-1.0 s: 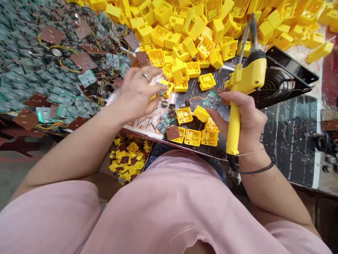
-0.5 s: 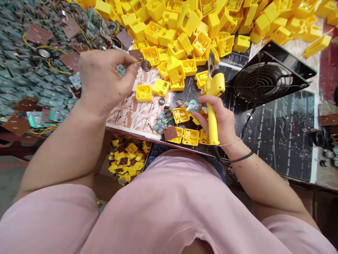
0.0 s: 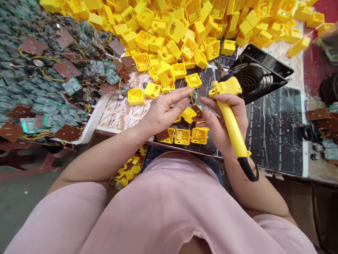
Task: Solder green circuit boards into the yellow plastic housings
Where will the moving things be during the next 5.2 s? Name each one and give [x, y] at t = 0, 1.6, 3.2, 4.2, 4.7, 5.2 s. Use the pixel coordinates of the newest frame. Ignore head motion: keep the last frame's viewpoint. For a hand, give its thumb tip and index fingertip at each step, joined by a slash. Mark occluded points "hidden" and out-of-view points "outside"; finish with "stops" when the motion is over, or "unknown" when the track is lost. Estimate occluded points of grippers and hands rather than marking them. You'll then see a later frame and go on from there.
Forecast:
yellow soldering gun: [227, 106] [296, 151] [253, 164] [250, 169] [257, 162] [258, 147]
left hand: [193, 102]/[199, 94] [190, 131]/[188, 135] [189, 127]/[186, 129] [192, 132]/[186, 137] [192, 132]/[186, 138] [193, 116]/[193, 115]
right hand: [200, 114]/[212, 100] [317, 178]/[304, 142] [239, 161]/[245, 162] [231, 166]/[240, 168] [256, 168]/[248, 165] [239, 154]/[245, 135]

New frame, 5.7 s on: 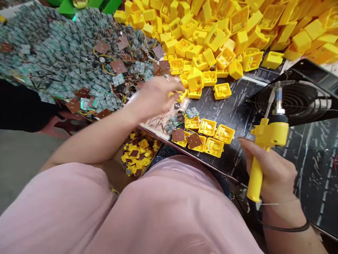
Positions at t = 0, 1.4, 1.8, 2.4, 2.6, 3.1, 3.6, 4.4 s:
yellow soldering gun: [264, 145] outside [297, 189] [270, 181] [266, 180] [280, 184] [285, 185] [288, 184]
left hand: [180, 93]/[183, 91] [209, 114]/[207, 117] [212, 126]/[207, 129] [212, 126]/[208, 127] [211, 126]/[206, 128] [213, 125]/[208, 127] [212, 126]/[208, 127] [216, 123]/[215, 126]
right hand: [244, 148]/[240, 135] outside [264, 176]/[304, 169] [245, 166]/[260, 174] [247, 168]/[261, 176] [254, 169]/[272, 179] [257, 169]/[273, 178] [262, 171]/[293, 165]

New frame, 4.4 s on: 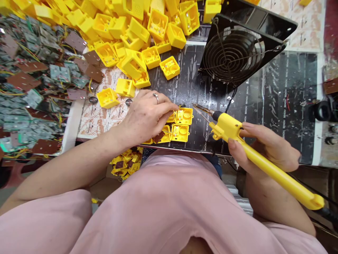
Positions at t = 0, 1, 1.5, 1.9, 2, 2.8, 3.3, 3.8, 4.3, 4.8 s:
yellow soldering gun: [243, 145] [237, 153] [237, 150] [252, 142] [254, 142] [241, 147] [241, 150] [231, 136] [201, 123] [200, 122]
yellow plastic housing: [180, 133] [180, 133] [180, 133] [180, 133] [180, 133] [124, 163] hidden hidden hidden hidden
yellow plastic housing: [184, 116] [184, 116] [184, 116] [184, 116] [184, 116] [121, 143] hidden hidden hidden hidden
yellow plastic housing: hidden hidden hidden hidden hidden hidden hidden [180, 135] [188, 131] [186, 128]
yellow plastic housing: hidden hidden hidden hidden hidden hidden hidden [158, 108] [162, 121] [157, 129]
yellow plastic housing: [126, 87] [126, 87] [126, 87] [126, 87] [126, 87] [126, 87] [134, 100] [143, 112] [142, 114] [141, 117]
left hand: [170, 108]/[175, 110] [175, 114]/[170, 118] [177, 116]/[172, 117] [178, 116]/[173, 117] [178, 115]/[173, 116] [121, 168]/[131, 148] [149, 74]/[141, 53] [166, 138]/[178, 120] [153, 121]/[172, 120] [155, 134]/[163, 108]
right hand: [224, 139]/[241, 126] [218, 149]/[227, 147] [217, 150]/[225, 150] [230, 137]/[244, 123] [232, 137]/[250, 122] [225, 142]/[244, 131] [222, 139]/[244, 128] [209, 141]/[204, 124] [185, 139]/[181, 126] [188, 135]/[182, 125]

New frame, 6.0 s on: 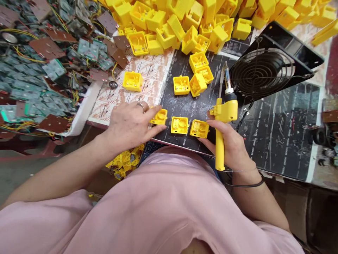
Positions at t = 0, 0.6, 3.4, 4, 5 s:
yellow soldering gun: [222, 123] [208, 77] hidden [266, 125] hidden
yellow plastic housing: [159, 116] [161, 123] stops
yellow plastic housing: [181, 85] [179, 96] [189, 109] stops
yellow plastic housing: [198, 85] [198, 92] [206, 109] stops
left hand: [163, 125]/[157, 109] [170, 96]/[188, 94] [150, 105]/[152, 108] [166, 99]/[167, 103] [165, 105]/[165, 106]
right hand: [200, 139]/[203, 123] [200, 91]/[188, 79] unknown

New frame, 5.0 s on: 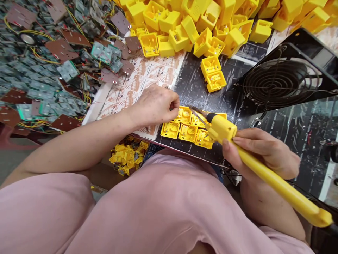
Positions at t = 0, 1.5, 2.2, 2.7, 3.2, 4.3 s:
yellow soldering gun: hidden [245, 147] [228, 157] [229, 156] [239, 154] [226, 156]
left hand: [173, 109]/[172, 110] [167, 107]/[167, 109] [171, 115]/[168, 118] [173, 116]/[170, 118] stops

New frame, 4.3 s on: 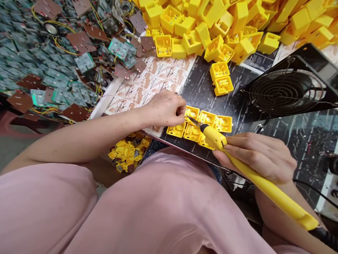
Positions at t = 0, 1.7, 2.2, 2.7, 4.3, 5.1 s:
yellow soldering gun: [232, 157] [268, 158] [266, 162] [258, 158] [267, 152] [231, 175]
circuit board with wired brown plate and buzzer: hidden [167, 113] [167, 113] [167, 113] [163, 122] [169, 110]
left hand: [178, 114]/[178, 117] outside [101, 3]/[107, 23] [128, 47]/[128, 51] [192, 107]/[192, 114] [166, 125]/[165, 127]
right hand: [216, 151]/[223, 156] [258, 155]/[281, 144] [256, 153]/[277, 143] [250, 151]/[270, 141] [226, 152]/[229, 139] [216, 169]/[229, 160]

